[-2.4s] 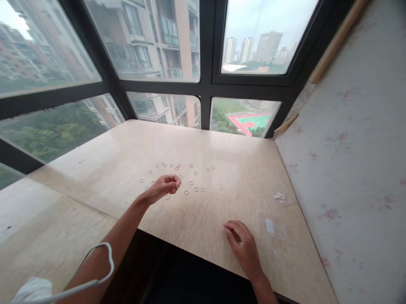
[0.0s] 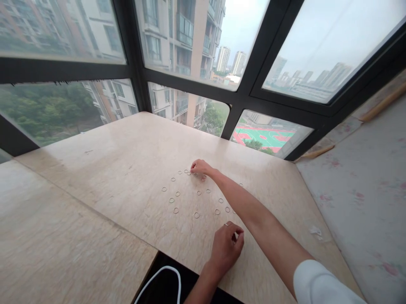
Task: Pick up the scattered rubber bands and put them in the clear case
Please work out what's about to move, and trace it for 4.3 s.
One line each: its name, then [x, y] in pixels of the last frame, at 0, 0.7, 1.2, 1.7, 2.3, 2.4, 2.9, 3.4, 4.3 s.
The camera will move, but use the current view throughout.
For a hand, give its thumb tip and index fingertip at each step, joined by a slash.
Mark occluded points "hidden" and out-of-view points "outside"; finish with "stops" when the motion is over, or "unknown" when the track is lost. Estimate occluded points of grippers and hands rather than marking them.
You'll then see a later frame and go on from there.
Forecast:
yellow rubber band: [189, 173] [197, 175] [247, 188] [316, 253] hidden hidden hidden hidden hidden
left hand: [240, 235]/[243, 237] [240, 233]/[243, 234] [240, 229]/[241, 231] [246, 230]/[242, 231] [245, 231]/[241, 230] [245, 231]/[240, 231] [242, 232]/[240, 234] [227, 187]/[226, 188] [226, 189]/[225, 190]
right hand: [189, 168]/[189, 166] [195, 175]/[198, 176] [250, 193]/[249, 194] [320, 254]/[316, 256] [339, 264]/[329, 261] [342, 266]/[331, 262] [353, 293]/[344, 287] [351, 293]/[341, 288] [350, 294]/[341, 288]

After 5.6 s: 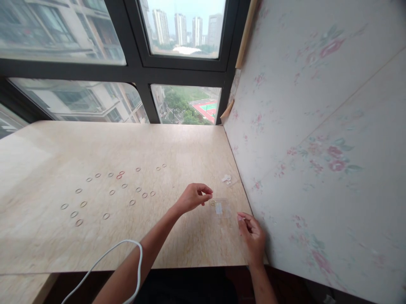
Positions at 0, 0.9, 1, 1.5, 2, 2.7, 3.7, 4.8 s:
yellow rubber band: [159, 168] [159, 168] [159, 168] [159, 172] [160, 172] [214, 195] hidden hidden
left hand: [211, 196]/[211, 197] [180, 205]/[183, 203] [179, 205]/[183, 204] [180, 206]/[184, 204] [179, 205]/[183, 204] [180, 204]/[184, 204] [159, 205]/[162, 205] [77, 209]/[75, 213]
right hand: [240, 218]/[238, 216] [158, 176]/[155, 170] [154, 174]/[155, 169] [161, 175]/[161, 170] [161, 175]/[162, 175] [214, 196]/[215, 197] [188, 242]/[186, 239] [188, 240]/[187, 237]

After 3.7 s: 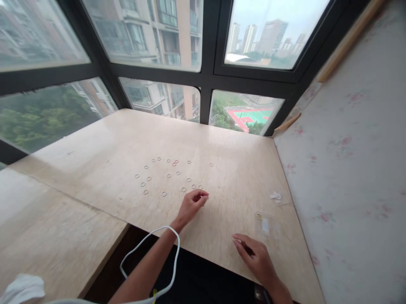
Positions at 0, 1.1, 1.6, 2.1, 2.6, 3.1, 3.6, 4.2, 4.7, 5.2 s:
yellow rubber band: [148, 178] [146, 181] [178, 171] [254, 205] hidden hidden hidden hidden hidden hidden
yellow rubber band: [200, 187] [200, 187] [200, 187] [200, 187] [200, 187] [200, 187] [200, 187] [203, 189] [241, 199] [274, 219]
left hand: [211, 199]/[212, 199] [145, 181]/[143, 183] [180, 172]/[177, 175] [253, 205]/[251, 206] [243, 201]/[244, 202] [205, 210]/[207, 210] stops
right hand: [235, 242]/[230, 239] [234, 241]/[230, 238] [235, 241]/[229, 238] [236, 240]/[229, 237] [237, 240]/[230, 237] [229, 226]/[225, 225] [201, 188]/[199, 186] [206, 192]/[204, 193] [241, 200]/[243, 201] [275, 217]/[276, 221]

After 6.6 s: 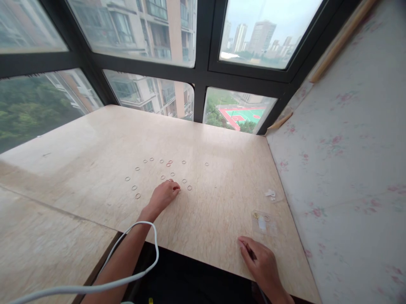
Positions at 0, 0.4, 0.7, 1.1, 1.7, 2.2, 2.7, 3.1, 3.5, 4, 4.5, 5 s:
brown rubber band: [179, 191] [179, 193] [189, 190] [222, 197] [268, 213] [268, 215] [268, 218] [268, 218] hidden hidden hidden hidden
yellow rubber band: [207, 165] [207, 165] [207, 165] [207, 165] [207, 165] [207, 165] [207, 165] [207, 165] [207, 165] [208, 165] [214, 173] [264, 200]
left hand: [178, 189]/[180, 192] [180, 194]/[179, 196] [191, 191]/[188, 194] [223, 190]/[218, 193] [268, 214]/[267, 215] [270, 213]/[269, 214] [242, 208]/[237, 214] [210, 206]/[199, 223] [205, 210]/[200, 223] [204, 211]/[201, 222] [204, 211]/[199, 223] [204, 211]/[196, 224]
right hand: [242, 244]/[238, 241] [243, 244]/[238, 241] [244, 244]/[238, 241] [246, 245]/[239, 244] [245, 244]/[240, 243] [246, 244]/[240, 244] [250, 241]/[244, 247] [232, 222]/[240, 242] [207, 164]/[211, 170] [206, 165]/[208, 162] [213, 174]/[215, 174] [265, 201]/[264, 203]

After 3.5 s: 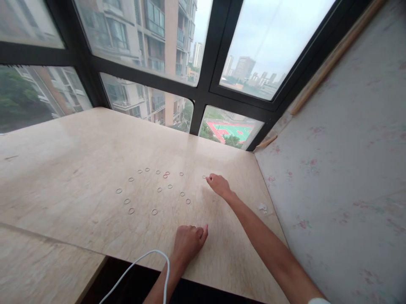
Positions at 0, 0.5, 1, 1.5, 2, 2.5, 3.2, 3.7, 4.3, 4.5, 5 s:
yellow rubber band: [204, 177] [205, 178] [212, 187] [261, 213] [271, 229] hidden hidden hidden hidden hidden hidden
brown rubber band: [154, 212] [154, 212] [154, 212] [154, 212] [154, 212] [154, 212] [153, 212] [174, 212] [254, 221] [266, 227] [266, 229]
left hand: [205, 226]/[199, 240] [204, 226]/[199, 239] [205, 226]/[198, 240] [205, 226]/[196, 242] [205, 227]/[195, 241] [194, 221]/[187, 233] [153, 211]/[152, 214] [176, 214]/[170, 217] [256, 222]/[253, 223] [266, 227]/[266, 229] [265, 226]/[264, 229]
right hand: [205, 178]/[209, 183] [203, 178]/[204, 175] [211, 188]/[212, 188] [261, 214]/[260, 216] [272, 228]/[270, 232] [253, 257]/[249, 255] [253, 258]/[249, 253] [256, 256]/[251, 253] stops

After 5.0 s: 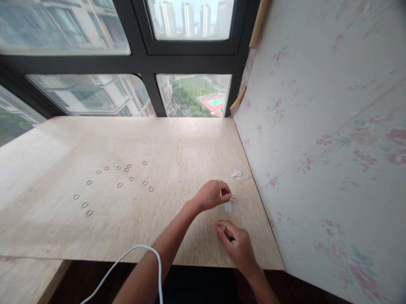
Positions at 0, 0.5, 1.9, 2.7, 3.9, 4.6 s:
brown rubber band: [120, 185] [120, 185] [121, 189] [135, 186] [229, 200] hidden
left hand: [229, 196]/[229, 199] [168, 218]/[167, 218] [139, 219]/[135, 223] [139, 217]/[136, 223] [144, 208]/[139, 217] [127, 213]/[124, 219]
right hand: [218, 227]/[214, 227] [211, 233]/[210, 234] [123, 188]/[127, 192] [130, 184]/[138, 187] [236, 200]/[235, 199] [200, 236]/[198, 231]

